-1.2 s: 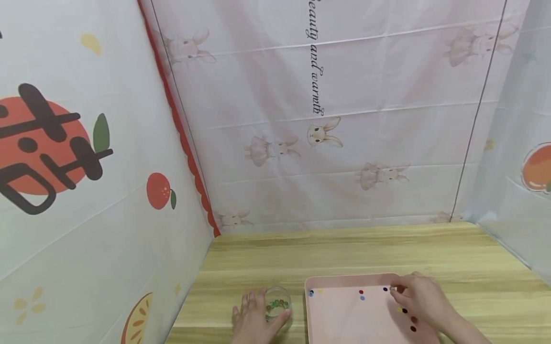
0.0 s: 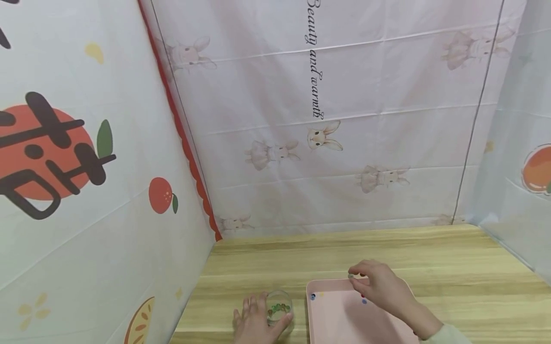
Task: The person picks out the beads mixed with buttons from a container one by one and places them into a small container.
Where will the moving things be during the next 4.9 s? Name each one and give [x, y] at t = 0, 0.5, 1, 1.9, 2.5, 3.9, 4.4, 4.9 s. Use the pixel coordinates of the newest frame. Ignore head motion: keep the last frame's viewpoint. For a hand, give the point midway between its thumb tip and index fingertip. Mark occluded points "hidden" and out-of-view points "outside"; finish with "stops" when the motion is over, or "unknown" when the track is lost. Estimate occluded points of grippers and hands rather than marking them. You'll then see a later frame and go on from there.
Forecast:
clear pale green glass bead: [350, 277] [331, 274] [308, 280] [282, 288] [280, 295] hidden hidden hidden
right hand: [345, 278] [326, 275] [303, 282] [277, 287] [276, 295] [311, 286] [348, 278] [367, 283]

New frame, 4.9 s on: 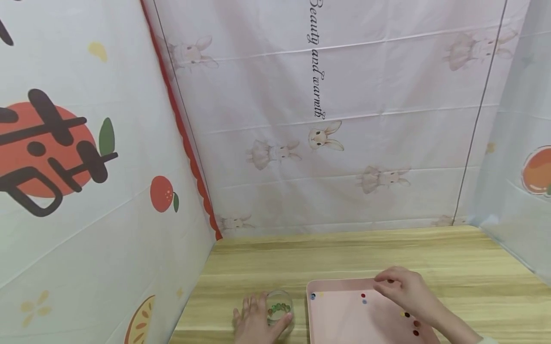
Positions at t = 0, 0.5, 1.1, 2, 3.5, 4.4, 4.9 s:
amber glass bead: [417, 323] [417, 323] [406, 321] [390, 317] [329, 280] [292, 282] [284, 287]
right hand: [369, 282] [393, 299] [404, 321] [384, 319] [325, 282] [287, 283] [279, 288]

